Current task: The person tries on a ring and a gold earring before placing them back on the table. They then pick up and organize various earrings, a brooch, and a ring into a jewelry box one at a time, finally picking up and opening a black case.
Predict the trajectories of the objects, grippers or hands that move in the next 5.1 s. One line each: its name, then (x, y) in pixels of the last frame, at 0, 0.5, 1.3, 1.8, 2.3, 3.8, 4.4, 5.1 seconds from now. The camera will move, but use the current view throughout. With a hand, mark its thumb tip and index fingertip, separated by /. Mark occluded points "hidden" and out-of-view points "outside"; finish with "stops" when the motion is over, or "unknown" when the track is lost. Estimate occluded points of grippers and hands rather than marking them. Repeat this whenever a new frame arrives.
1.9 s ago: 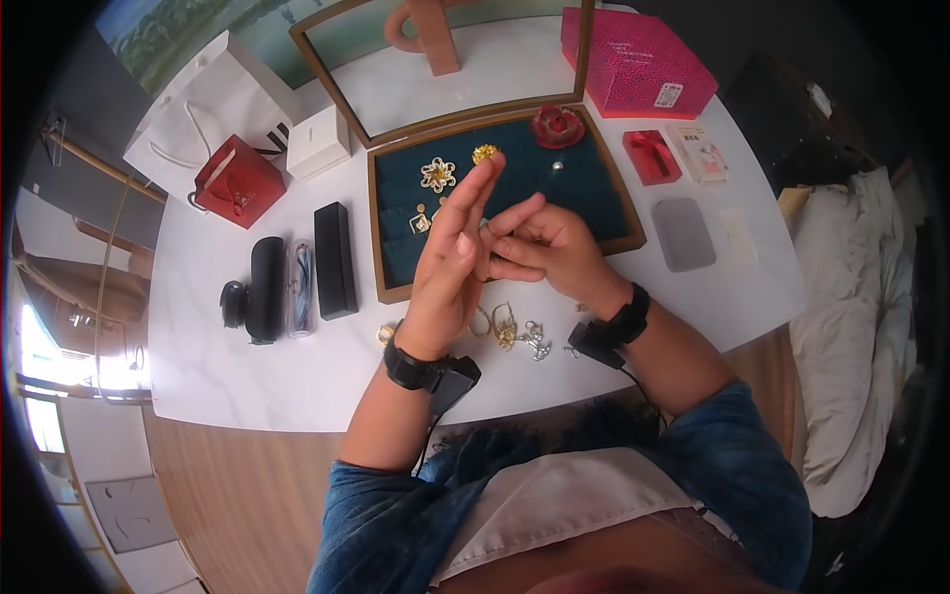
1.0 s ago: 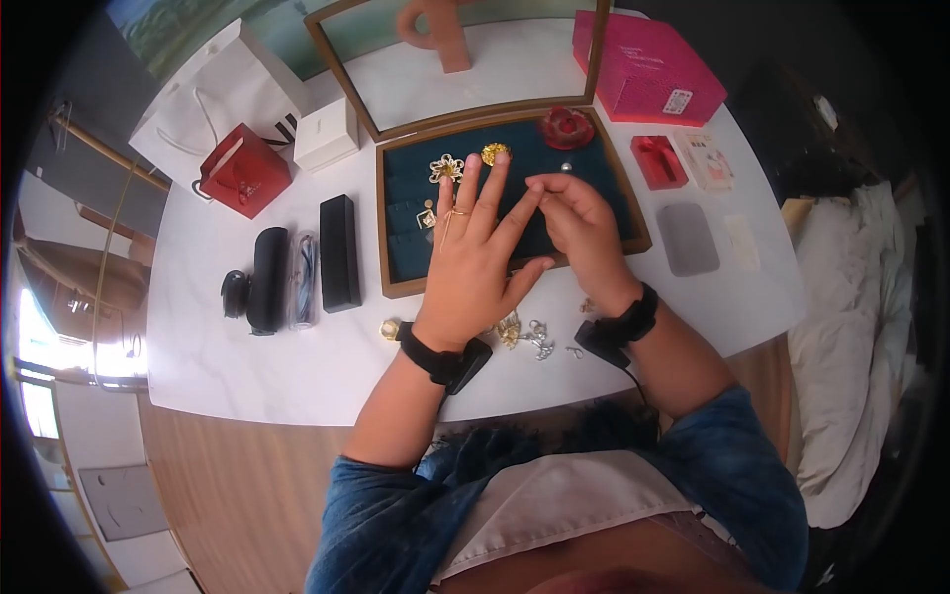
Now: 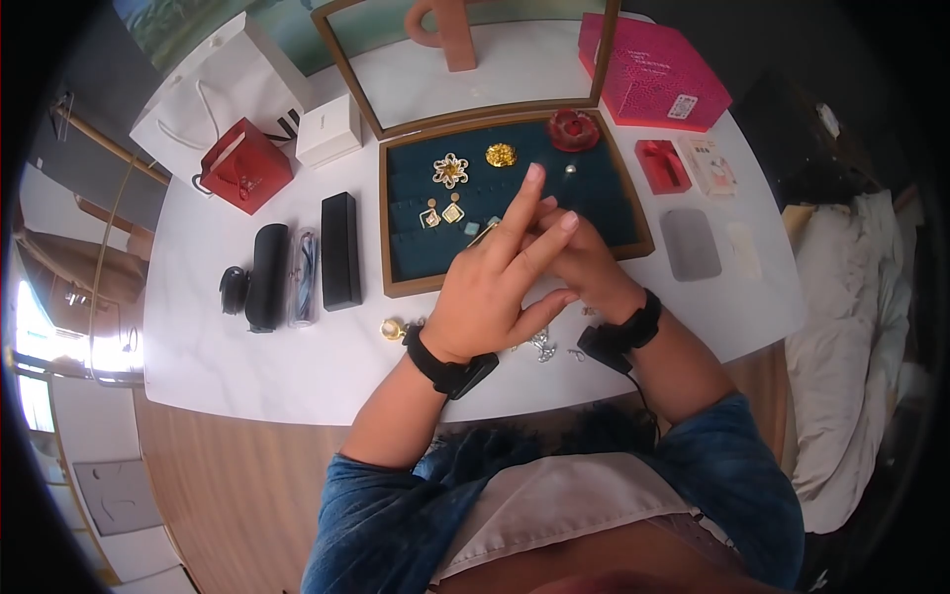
gold hoop earring with dangling bars: hidden hidden hidden (574, 234) (578, 224) (525, 224) (519, 216) (515, 212)
gold hoop earring with dangling bars: (488, 227) (489, 232) (481, 205) (450, 222) (456, 226) (430, 226) (422, 223) (432, 218)
left hand: (568, 291)/(574, 211) (576, 312)/(577, 206) (559, 287)/(558, 199) (527, 252)/(521, 187) (534, 260)/(524, 185) (504, 225)/(506, 217) (506, 223)/(506, 215) (513, 222)/(511, 216)
right hand: (522, 245)/(504, 231) (517, 247)/(507, 247) (525, 221)/(504, 208) (553, 196)/(533, 186) (564, 184)/(542, 182) (558, 193)/(514, 191) (531, 212)/(515, 201) (533, 214)/(517, 203)

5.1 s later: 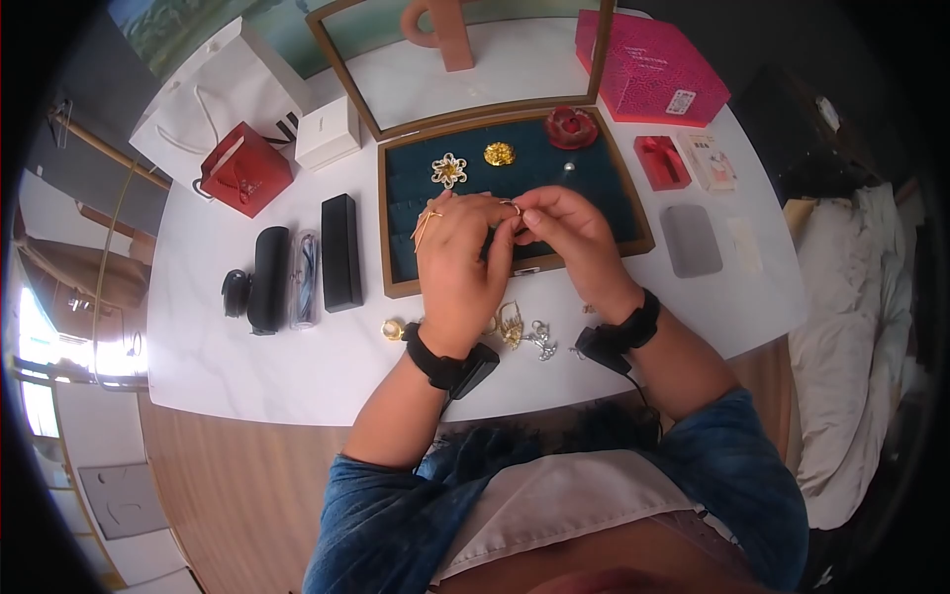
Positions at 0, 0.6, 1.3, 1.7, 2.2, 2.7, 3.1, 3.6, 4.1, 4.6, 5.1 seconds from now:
gold hoop earring with dangling bars: (512, 211) (518, 209) (525, 211) (526, 215) (533, 213) (529, 208) (524, 214) (519, 206) (529, 218) (520, 217) (522, 224)
left hand: (511, 221)/(508, 215) (515, 226)/(508, 203) (521, 229)/(513, 202) (524, 232)/(512, 203) (524, 228)/(516, 197) (523, 226)/(532, 220) (515, 217)/(521, 225) (514, 222)/(524, 208) (525, 237)/(532, 207) (522, 232)/(520, 215) (508, 234)/(526, 219)
right hand: (531, 213)/(514, 202) (530, 211)/(524, 208) (526, 221)/(501, 216) (531, 222)/(494, 220) (522, 246)/(495, 198) (530, 233)/(502, 179) (515, 252)/(492, 187) (512, 259)/(485, 202) (509, 274)/(482, 216) (517, 243)/(487, 199) (498, 278)/(478, 202)

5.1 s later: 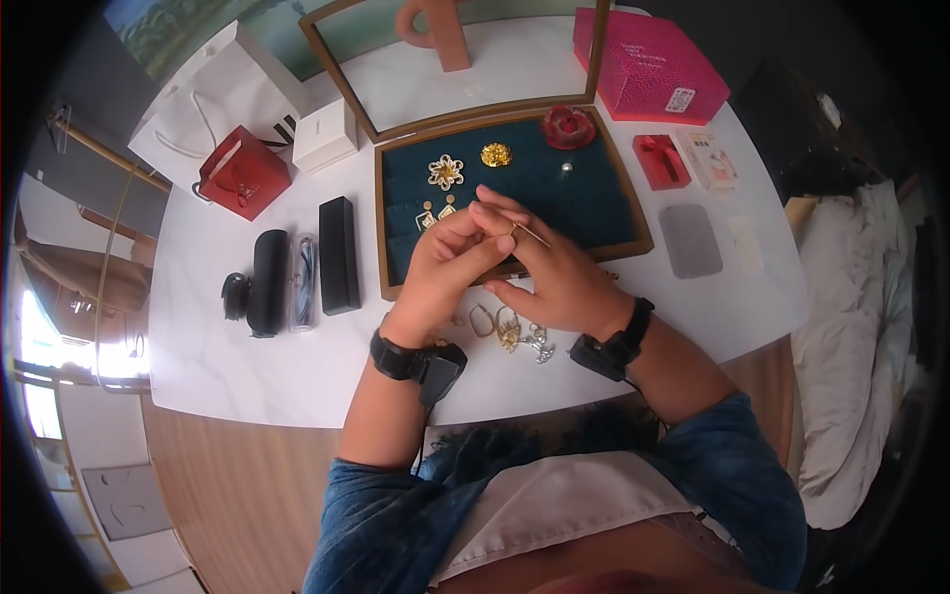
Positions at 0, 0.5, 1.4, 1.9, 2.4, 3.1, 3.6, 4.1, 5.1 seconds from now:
gold hoop earring with dangling bars: (517, 227) (519, 248) (543, 205) (545, 191) (527, 208) (528, 202) (522, 211) (522, 212) (534, 197)
gold hoop earring with dangling bars: hidden hidden hidden (424, 218) (443, 225) (449, 223) (465, 224) (466, 225) (447, 220)
left hand: (502, 238)/(520, 222) (502, 258)/(513, 255) (500, 227)/(493, 198) (508, 237)/(493, 165) (508, 245)/(498, 192) (509, 244)/(512, 197) (512, 252)/(526, 226) (512, 253)/(526, 226) (509, 242)/(518, 202)
right hand: (493, 282)/(471, 206) (497, 278)/(468, 227) (526, 233)/(502, 186) (531, 223)/(517, 160) (525, 236)/(511, 195) (525, 236)/(511, 189) (531, 238)/(517, 216) (530, 239)/(520, 217) (528, 235)/(515, 187)

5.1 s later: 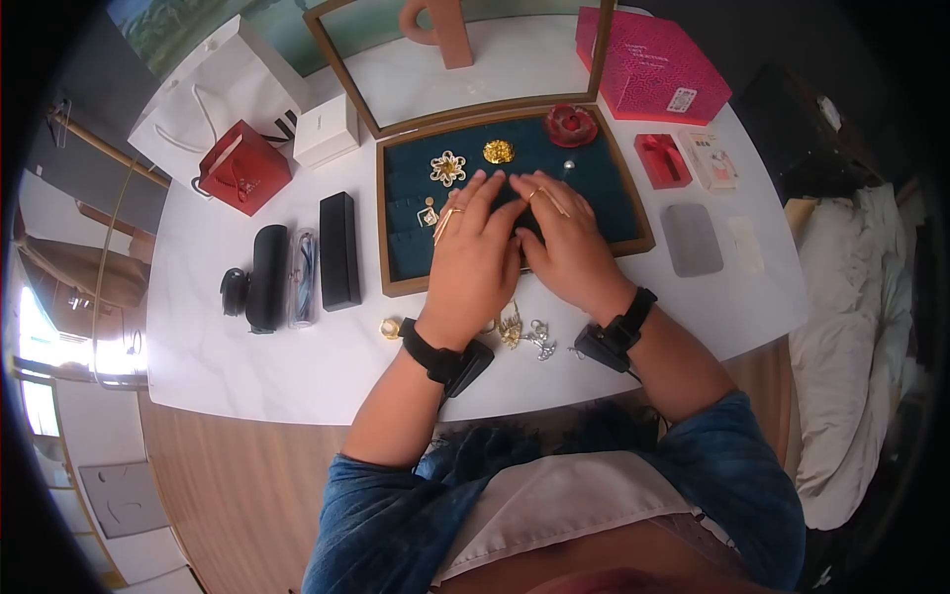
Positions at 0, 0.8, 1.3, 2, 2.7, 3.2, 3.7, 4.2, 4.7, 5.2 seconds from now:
gold hoop earring with dangling bars: (537, 193) (530, 218) (517, 218) (509, 207) (501, 202) (515, 215) (524, 216) (512, 210) (516, 211) (520, 213)
left hand: (511, 238)/(522, 198) (522, 239)/(504, 178) (517, 236)/(511, 198) (511, 226)/(511, 197) (498, 209)/(498, 190) (509, 216)/(508, 209) (521, 223)/(519, 214) (503, 213)/(508, 207) (510, 217)/(515, 215) (514, 219)/(516, 216)
right hand: (530, 231)/(518, 183) (512, 251)/(486, 211) (509, 258)/(481, 220) (523, 239)/(503, 215) (520, 234)/(518, 211) (524, 221)/(527, 212) (532, 216)/(528, 204) stops

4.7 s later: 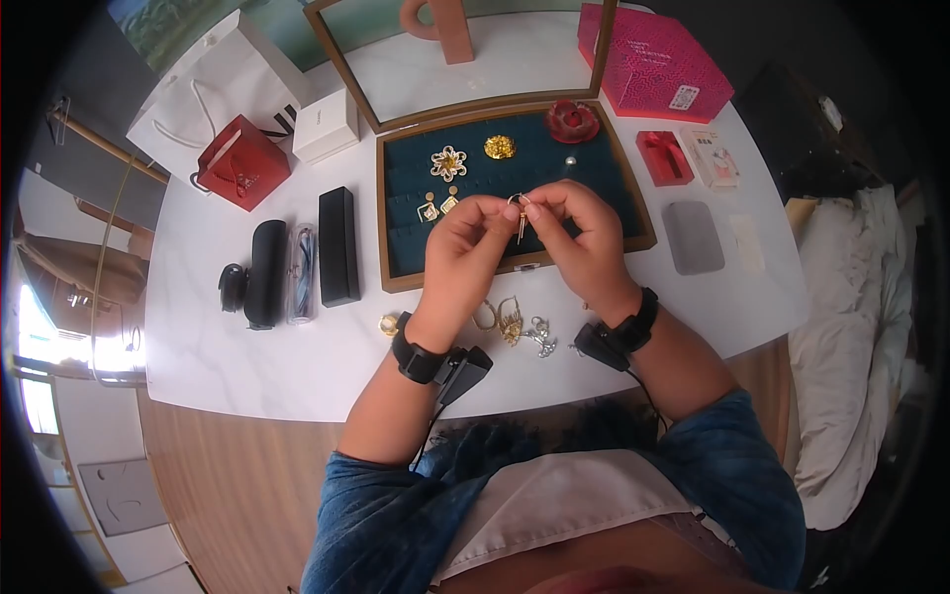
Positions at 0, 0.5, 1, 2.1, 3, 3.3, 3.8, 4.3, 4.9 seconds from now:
left hand: (512, 213)/(516, 210) (516, 214)/(518, 212) (518, 219)/(518, 216) (502, 207)/(500, 199) stops

